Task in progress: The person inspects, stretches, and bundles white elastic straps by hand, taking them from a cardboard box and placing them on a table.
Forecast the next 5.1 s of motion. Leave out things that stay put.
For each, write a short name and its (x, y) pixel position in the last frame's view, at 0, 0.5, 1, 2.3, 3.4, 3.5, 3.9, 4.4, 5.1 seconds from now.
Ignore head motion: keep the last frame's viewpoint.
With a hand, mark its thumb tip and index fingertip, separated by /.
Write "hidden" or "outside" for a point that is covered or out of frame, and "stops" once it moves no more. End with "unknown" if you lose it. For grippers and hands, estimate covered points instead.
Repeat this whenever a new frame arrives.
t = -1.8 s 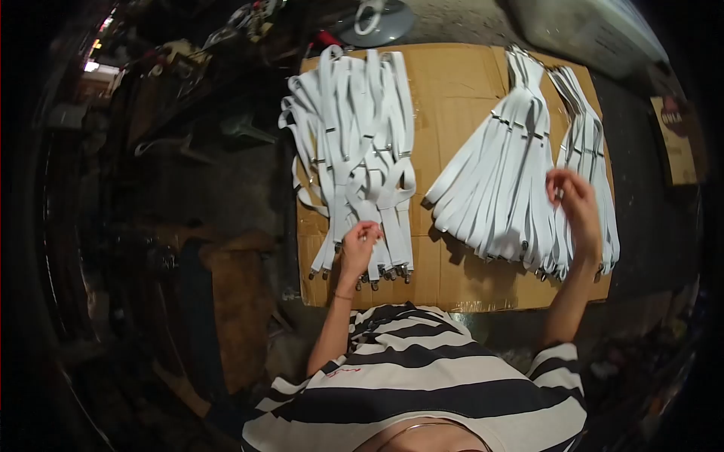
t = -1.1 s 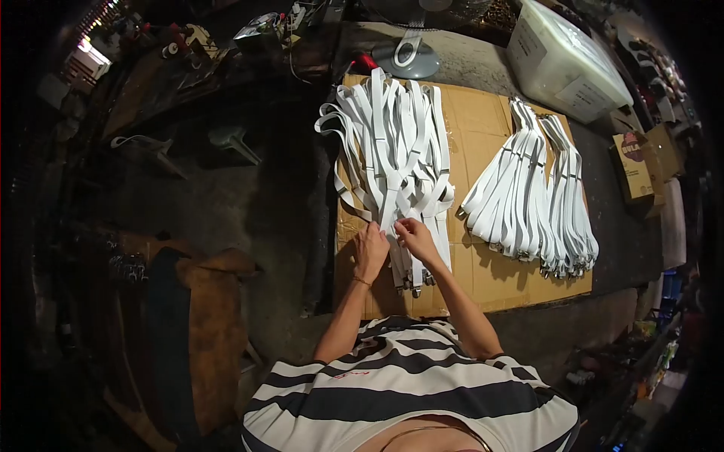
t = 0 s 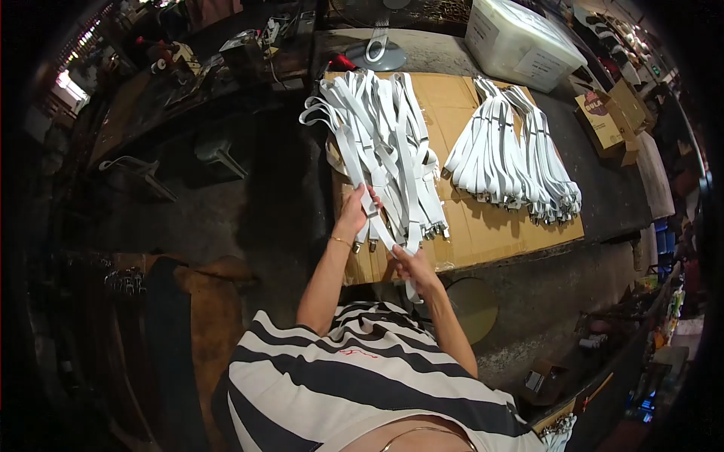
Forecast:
white elastic suspenders with metal clips: (376, 219) (414, 326) (441, 367) (444, 404) (471, 413) (472, 408) (501, 417) (514, 411) (495, 409)
left hand: (362, 183)/(369, 188) (338, 204)/(347, 211) (380, 229)/(391, 234) (317, 130)/(309, 126) (420, 299)/(423, 305) (423, 314)/(424, 317) (459, 349)/(445, 357) (514, 408)/(506, 409) (495, 416)/(490, 420)
right hand: (395, 248)/(393, 259) (443, 367)/(438, 376) (465, 411)/(458, 417) outside (495, 444)/(488, 449) (501, 437)/(489, 441) (504, 416)/(499, 414) (516, 407)/(514, 402) (516, 391)/(515, 388)

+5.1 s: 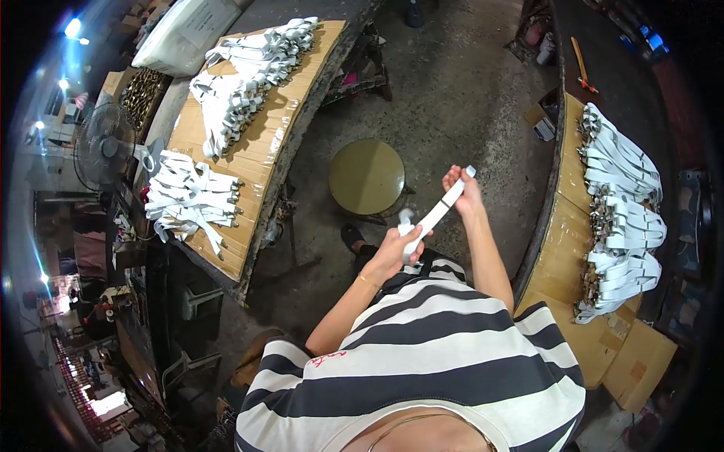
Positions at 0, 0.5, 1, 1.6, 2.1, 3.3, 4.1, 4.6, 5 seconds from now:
white elastic suspenders with metal clips: (434, 216) (437, 239) (450, 234) (522, 295) (520, 295) (421, 114) outside outside outside
left hand: (419, 226)/(427, 235) (405, 269)/(393, 287) (404, 278)/(393, 291) (343, 364)/(334, 352) (356, 354)/(333, 346) (422, 118)/(415, 114) (373, 8)/(361, 9) (320, 8)/(313, 9) outside
right hand: (463, 168)/(456, 168) (504, 167)/(495, 165) (528, 150)/(518, 150) (664, 163)/(660, 158) (670, 160)/(667, 155) (431, 115)/(415, 115) outside outside unknown

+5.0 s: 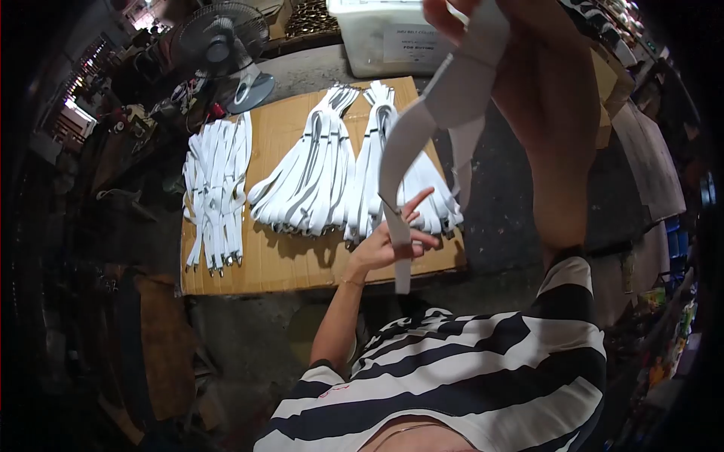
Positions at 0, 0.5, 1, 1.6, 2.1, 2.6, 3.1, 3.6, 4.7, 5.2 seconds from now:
white elastic suspenders with metal clips: (396, 169) (408, 81) (391, 102) (380, 116) (377, 118) (377, 96) (382, 110) (372, 121) (371, 130) hidden
left hand: (421, 259)/(433, 246) (433, 178)/(437, 175) (411, 203)/(411, 213) (401, 169)/(407, 175) (395, 166)/(405, 171) (391, 156)/(402, 163) (397, 182)/(403, 187) (369, 200)/(354, 194) (354, 243)/(353, 244) (350, 358)/(350, 357)
right hand: outside outside (381, 40)/(377, 39) (372, 77)/(376, 78) (375, 77)/(379, 78) (415, 153)/(408, 164) (412, 171)/(415, 164) (419, 190)/(422, 179) (414, 196)/(414, 184) (340, 320)/(338, 318)

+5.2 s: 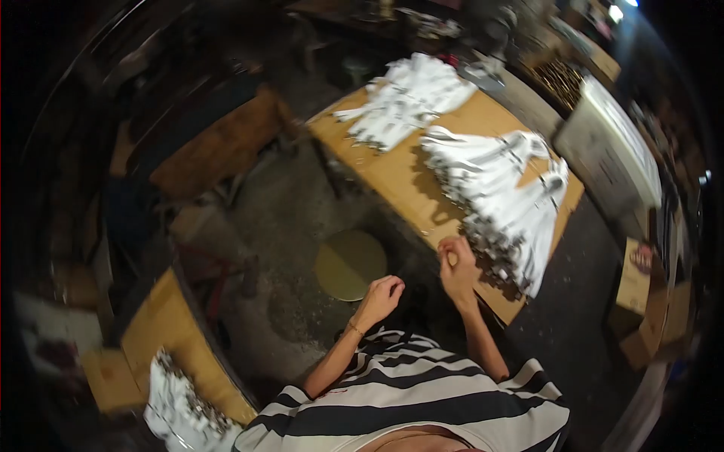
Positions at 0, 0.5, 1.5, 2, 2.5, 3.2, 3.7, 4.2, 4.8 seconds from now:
white elastic suspenders with metal clips: hidden hidden hidden (388, 88) (396, 66) (350, 93) (332, 120) (313, 134) (323, 132)
left hand: (400, 288)/(398, 288) (249, 361)/(253, 361) (233, 210)/(233, 212) (324, 108)/(325, 110) (334, 117)/(334, 119) (342, 110)/(343, 116) (323, 136)/(319, 143) (328, 122)/(329, 125) (372, 73)/(371, 75)
right hand: (442, 251)/(443, 249) (357, 314)/(359, 316) (294, 196)/(296, 199) (369, 110)/(377, 114) (388, 80)/(393, 84) (335, 100)/(335, 99) (318, 134)/(310, 134) (298, 153)/(294, 157) (300, 153)/(297, 157)

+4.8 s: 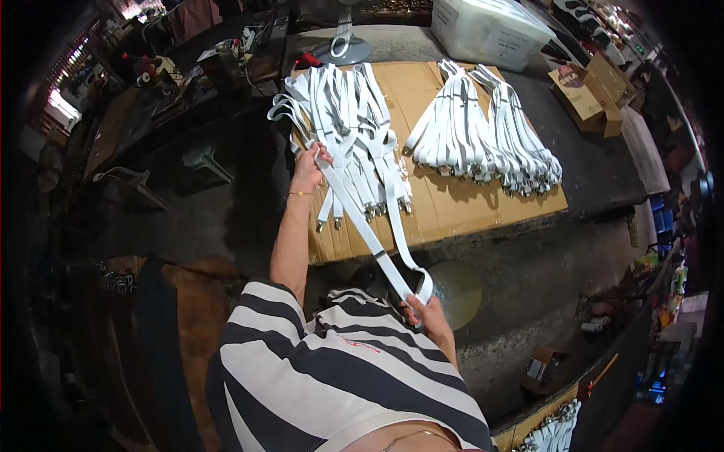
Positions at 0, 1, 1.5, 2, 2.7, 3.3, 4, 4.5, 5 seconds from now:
white elastic suspenders with metal clips: (379, 254) (377, 238) (428, 260) (465, 350) (439, 360) (451, 350) (476, 343) stops
left hand: (314, 140)/(318, 144) (316, 121)/(325, 126) (324, 112)/(333, 119) (193, 82)/(195, 79) (167, 101)/(164, 103) (353, 285)/(359, 291) (402, 286)/(404, 290) (390, 277)/(396, 277) (387, 282)/(400, 283)
right hand: (407, 297)/(406, 303) (407, 280)/(404, 291) (484, 317)/(480, 327) (576, 403)/(575, 401) (574, 409)/(573, 404) (514, 372)/(515, 380) (521, 361)/(514, 369) stops

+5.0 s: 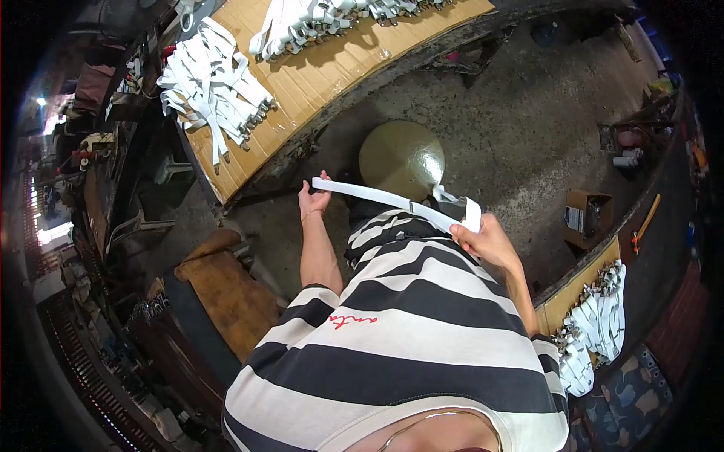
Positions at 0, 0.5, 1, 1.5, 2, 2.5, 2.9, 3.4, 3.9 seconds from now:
white elastic suspenders with metal clips: (411, 207) (418, 209) (406, 209) (387, 219) (360, 271) (413, 246) (452, 211) (473, 201) (479, 201)
left hand: (304, 180)/(319, 175) (312, 179)/(319, 178) (297, 175)/(303, 174) (281, 184)/(286, 182) (187, 217)/(189, 218) (251, 205)/(255, 203) (356, 161)/(366, 169) (470, 188)/(463, 209) (479, 201)/(472, 206)
right hand: (453, 228)/(463, 242) (453, 227)/(462, 241) (450, 230)/(461, 242) (444, 241)/(457, 251) (522, 314)/(525, 305) (532, 276)/(538, 280) (499, 231)/(489, 244) (495, 189)/(470, 186) (514, 182)/(499, 174)

